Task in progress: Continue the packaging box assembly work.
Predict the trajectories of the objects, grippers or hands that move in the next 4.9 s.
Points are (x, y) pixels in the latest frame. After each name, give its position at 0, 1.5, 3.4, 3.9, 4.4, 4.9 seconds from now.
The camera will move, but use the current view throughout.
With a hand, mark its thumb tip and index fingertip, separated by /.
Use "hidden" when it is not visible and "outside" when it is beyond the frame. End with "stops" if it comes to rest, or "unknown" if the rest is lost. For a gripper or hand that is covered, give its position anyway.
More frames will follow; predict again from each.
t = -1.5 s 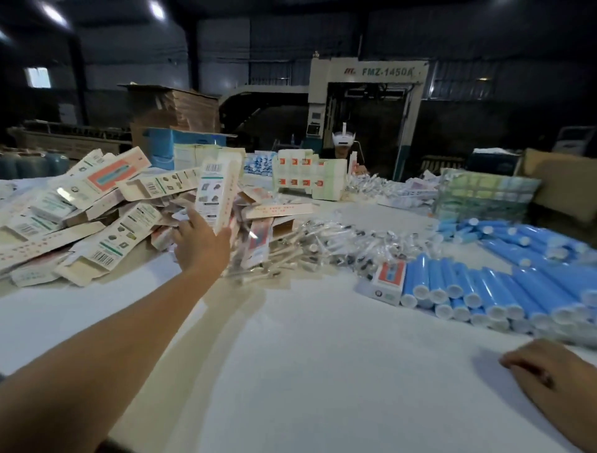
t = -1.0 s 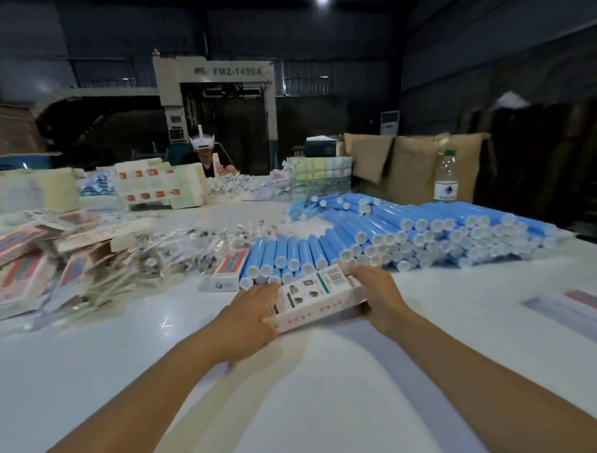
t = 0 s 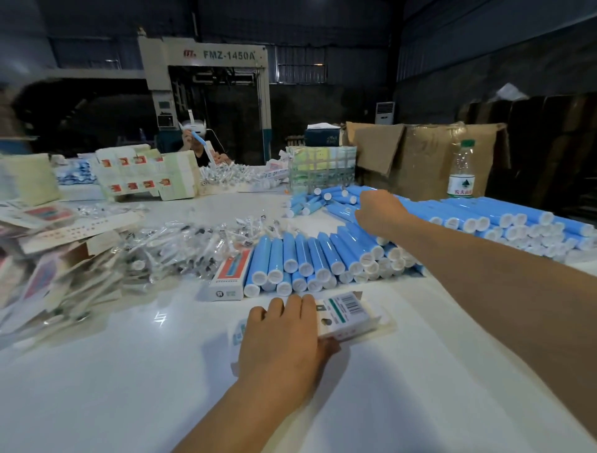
white printed toothbrush box: (303, 325) (310, 316) (315, 329) (314, 314) (322, 316) (309, 311)
brush head in clear wrapper: hidden hidden (274, 175) (399, 278) (381, 282) hidden
left hand: (344, 329)/(312, 285) (345, 319)/(310, 277) (337, 334)/(311, 300) (349, 319)/(315, 273) (361, 320)/(327, 270) (340, 309)/(301, 267)
right hand: (365, 208)/(366, 215) (387, 279)/(384, 268) (265, 177)/(269, 171) (422, 255)/(429, 255) (379, 268)/(380, 287) (381, 282)/(370, 282)

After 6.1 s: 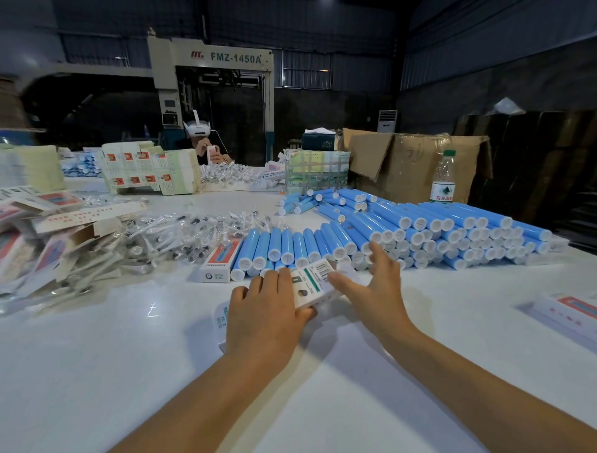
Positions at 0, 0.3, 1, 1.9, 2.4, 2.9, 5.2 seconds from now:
white printed toothbrush box: (280, 296) (288, 301) (287, 299) (284, 302) (286, 305) (276, 298) (591, 332)
left hand: (314, 294)/(286, 255) (320, 298)/(296, 258) (321, 303)/(294, 255) (320, 304)/(292, 257) (324, 311)/(300, 266) (317, 298)/(289, 254) (290, 329)/(305, 321)
right hand: (328, 274)/(362, 241) (334, 286)/(328, 282) (344, 279)/(326, 280) (338, 281)/(340, 289) (340, 282)/(338, 286) (335, 275)/(340, 288) (505, 297)/(494, 286)

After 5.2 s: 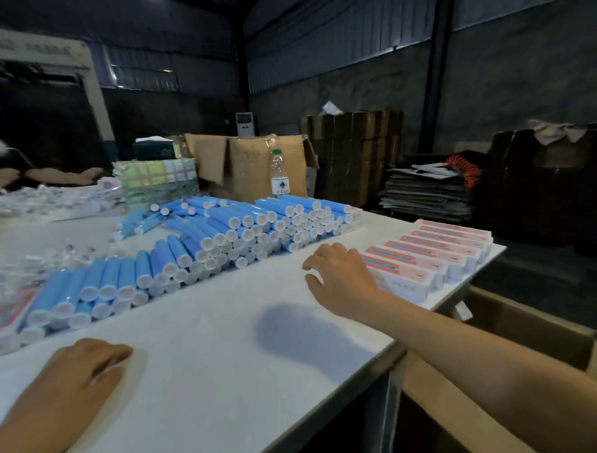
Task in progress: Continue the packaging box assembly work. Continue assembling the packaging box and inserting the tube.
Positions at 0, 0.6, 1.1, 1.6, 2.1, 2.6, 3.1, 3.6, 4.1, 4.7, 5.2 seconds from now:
white printed toothbrush box: outside outside outside outside outside (148, 383) (80, 358) (40, 378) (58, 368) (43, 352) (62, 347)
blue tube with white cap: hidden hidden hidden hidden hidden hidden hidden hidden hidden (184, 231) (146, 288)
left hand: (118, 373)/(136, 356) (112, 359)/(132, 349) outside outside outside (76, 332)/(77, 355) (117, 364)/(77, 288) (114, 359)/(80, 319) (120, 348)/(92, 320) (105, 332)/(79, 293) (107, 335)/(88, 295)
right hand: (305, 268)/(301, 261) (153, 322)/(166, 335) unknown

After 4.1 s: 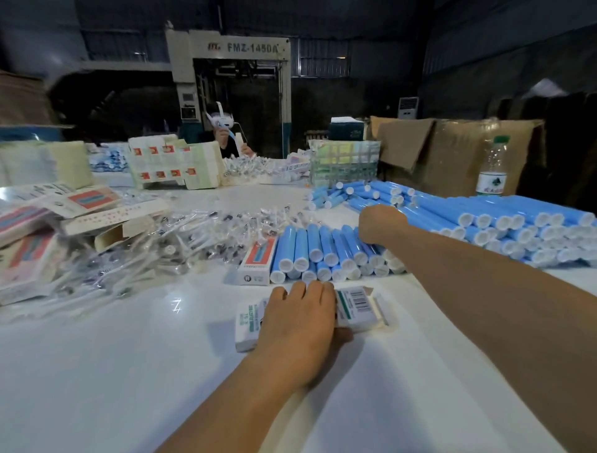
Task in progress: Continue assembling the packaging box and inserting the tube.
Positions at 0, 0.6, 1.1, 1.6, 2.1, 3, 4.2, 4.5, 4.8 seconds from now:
white printed toothbrush box: (308, 318) (307, 301) (322, 303) (307, 298) (303, 302) (302, 311) (312, 305) stops
blue tube with white cap: hidden (433, 220) (394, 272) hidden hidden hidden hidden hidden hidden
left hand: (357, 321)/(332, 284) (364, 305)/(330, 257) (383, 314)/(340, 261) (357, 300)/(320, 255) (360, 305)/(326, 259) (371, 311)/(337, 261) (382, 308)/(346, 253) (371, 316)/(330, 266) (359, 335)/(325, 284)
right hand: (371, 226)/(372, 232) (431, 212)/(498, 165) (411, 254)/(410, 255) (404, 272)/(397, 271) (383, 293)/(372, 274) (381, 291)/(362, 290) (390, 271)/(369, 290) (396, 282)/(375, 290) (394, 285)/(372, 288)

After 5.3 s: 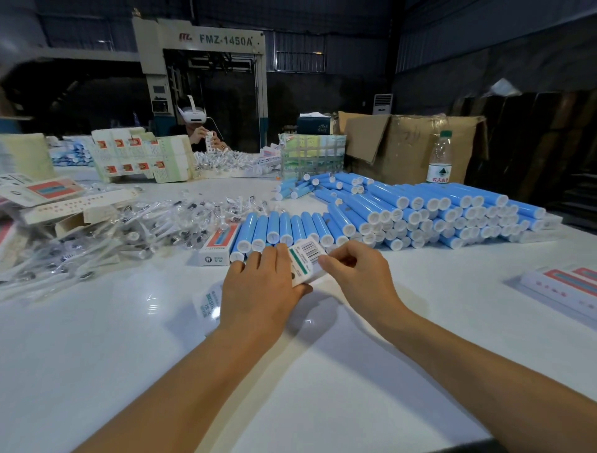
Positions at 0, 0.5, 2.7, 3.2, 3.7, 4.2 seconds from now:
white printed toothbrush box: (261, 280) (259, 283) outside outside hidden hidden

